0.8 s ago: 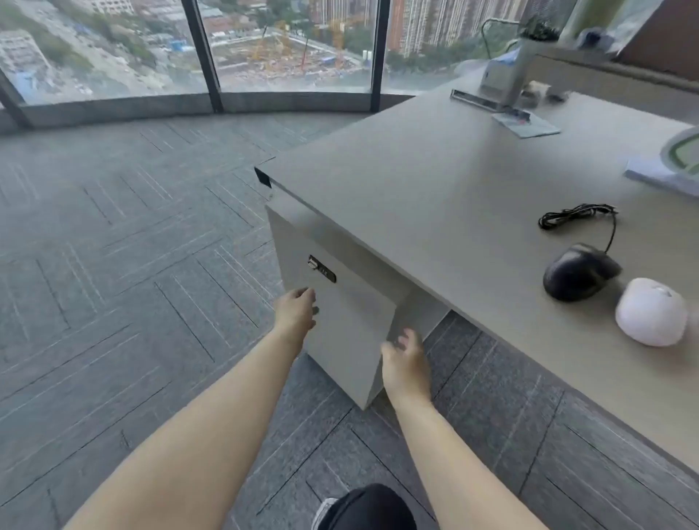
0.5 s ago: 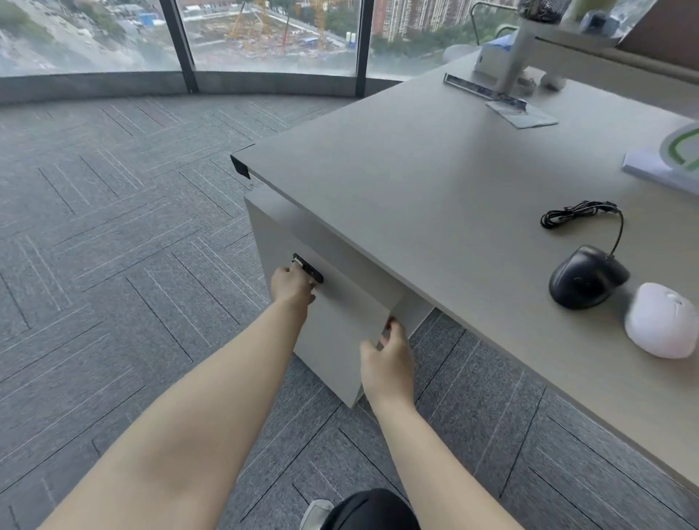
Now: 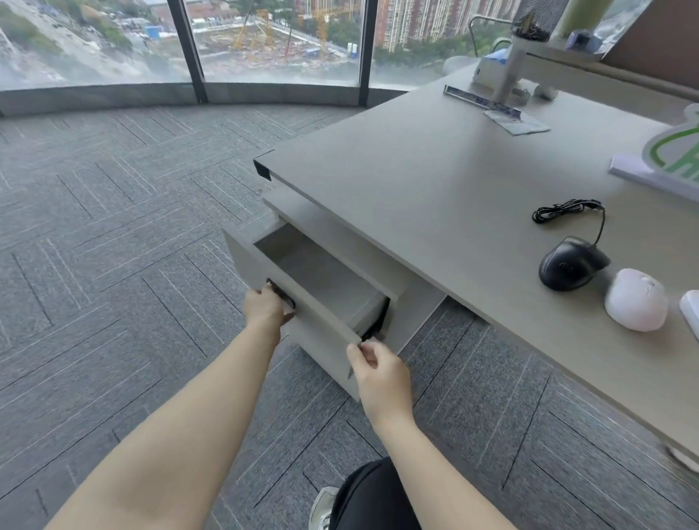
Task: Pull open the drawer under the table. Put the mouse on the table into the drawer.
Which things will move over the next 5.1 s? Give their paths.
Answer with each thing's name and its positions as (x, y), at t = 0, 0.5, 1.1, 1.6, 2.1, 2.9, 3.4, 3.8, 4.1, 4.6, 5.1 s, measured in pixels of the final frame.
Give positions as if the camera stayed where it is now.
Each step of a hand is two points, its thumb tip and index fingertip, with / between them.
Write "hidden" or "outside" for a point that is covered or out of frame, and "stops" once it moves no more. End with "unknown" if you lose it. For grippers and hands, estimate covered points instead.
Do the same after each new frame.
grey cabinet drawer: (309, 293) (252, 345) (246, 336) stops
black wired mouse: (571, 264) (571, 264) (571, 264) (597, 267) (544, 202) (253, 307) (250, 316) (257, 339) stops
rounded white mouse: (637, 299) (637, 299) (637, 299) (635, 291) (633, 254) (299, 298) (316, 312) (330, 322) stops
slim white mouse: (692, 310) (692, 310) (692, 310) (692, 310) (692, 310) (692, 310) (692, 310) (692, 310) (692, 310) (689, 297) (372, 195)
long black wired mouse: hidden hidden outside outside outside outside outside outside outside outside (630, 179)
left hand: (267, 288)/(272, 292) (143, 374)/(161, 374) (317, 286)/(325, 269) (582, 288)/(599, 243) (541, 221)/(522, 177) (262, 317)/(246, 297) (258, 316)/(244, 305) (445, 223)/(454, 211) outside outside (382, 217)/(373, 170)
right hand: (352, 346)/(348, 352) (204, 489)/(230, 496) (454, 323)/(438, 311) (611, 305)/(618, 276) (613, 273)/(632, 238) (301, 303)/(303, 288) (306, 319)/(305, 293) (507, 242)/(485, 232) outside outside (612, 197)/(675, 107)

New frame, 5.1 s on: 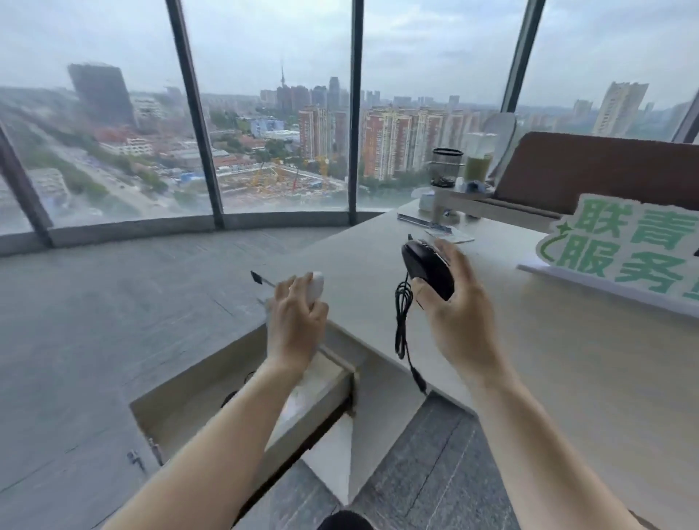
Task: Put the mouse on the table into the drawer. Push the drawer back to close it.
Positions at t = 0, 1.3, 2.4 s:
grey cabinet drawer: (235, 410) (235, 410) (265, 394)
slim white mouse: (312, 287) (187, 443) (187, 443)
long black wired mouse: (428, 270) (246, 432) (282, 400)
left hand: (317, 300)/(313, 273) (183, 385)/(180, 365) (209, 421)/(231, 414)
right hand: (416, 279)/(432, 238) (241, 410)/(245, 411) (247, 469)/(268, 469)

